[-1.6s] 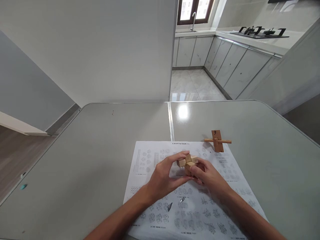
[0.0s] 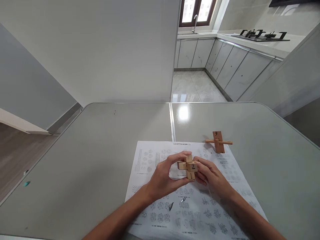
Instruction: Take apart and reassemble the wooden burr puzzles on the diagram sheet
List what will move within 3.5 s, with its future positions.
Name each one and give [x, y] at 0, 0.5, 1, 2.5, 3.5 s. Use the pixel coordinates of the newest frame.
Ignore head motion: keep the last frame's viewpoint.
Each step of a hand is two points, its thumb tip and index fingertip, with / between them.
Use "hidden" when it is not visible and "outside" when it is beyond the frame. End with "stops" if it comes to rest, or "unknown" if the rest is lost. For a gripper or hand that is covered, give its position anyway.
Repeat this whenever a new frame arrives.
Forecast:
light wooden six-piece burr puzzle: [189, 166] [198, 146] [203, 145] [203, 145] [204, 142]
left hand: [195, 183]/[188, 157] [185, 167]/[181, 148] [184, 168]/[186, 158] [187, 171]/[189, 169] [187, 171]/[189, 171]
right hand: [193, 161]/[198, 175] [200, 149]/[196, 155] [200, 150]/[195, 154] [199, 152]/[202, 164] [218, 142]/[218, 147]

